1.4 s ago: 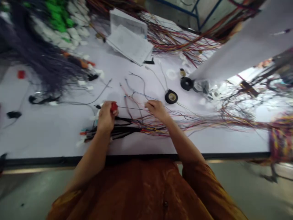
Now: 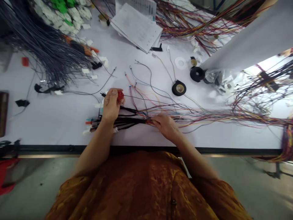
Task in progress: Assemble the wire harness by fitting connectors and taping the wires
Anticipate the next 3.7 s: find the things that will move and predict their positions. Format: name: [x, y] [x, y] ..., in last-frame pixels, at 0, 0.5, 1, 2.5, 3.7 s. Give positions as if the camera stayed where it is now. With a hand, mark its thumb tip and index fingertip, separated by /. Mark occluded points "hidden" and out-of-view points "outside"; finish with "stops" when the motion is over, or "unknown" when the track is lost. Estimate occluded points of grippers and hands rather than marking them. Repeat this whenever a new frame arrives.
red connector: [120, 96] [126, 99] [122, 98] stops
left hand: [116, 88]/[122, 93] [125, 93]/[128, 95] [120, 91]/[123, 94] [115, 88]/[124, 91] [120, 89]/[127, 95]
right hand: [153, 122]/[149, 123] [151, 114]/[150, 117] [150, 114]/[148, 114] [133, 90]/[133, 93] [129, 97]/[133, 102]

